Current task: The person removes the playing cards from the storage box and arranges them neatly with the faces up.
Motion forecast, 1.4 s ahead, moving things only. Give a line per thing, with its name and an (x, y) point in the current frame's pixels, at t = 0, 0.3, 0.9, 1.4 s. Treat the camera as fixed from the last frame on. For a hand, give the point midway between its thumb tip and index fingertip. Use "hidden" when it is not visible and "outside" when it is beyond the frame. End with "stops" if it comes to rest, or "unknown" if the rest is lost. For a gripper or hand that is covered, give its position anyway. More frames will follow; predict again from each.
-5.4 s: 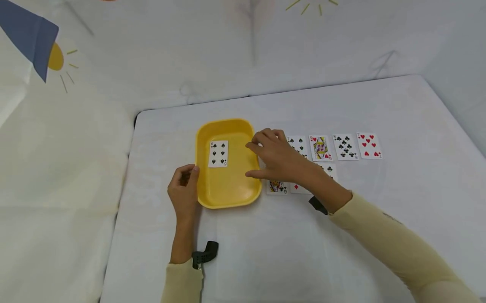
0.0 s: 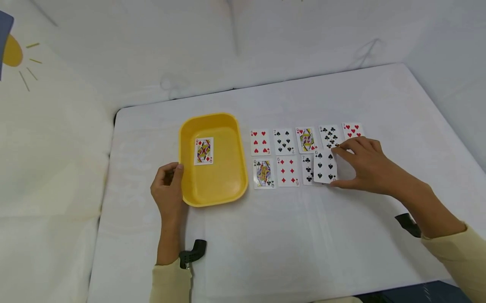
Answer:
six of spades card: (325, 167) (334, 166) stops
right hand: (337, 172) (346, 172) (350, 172) (346, 169)

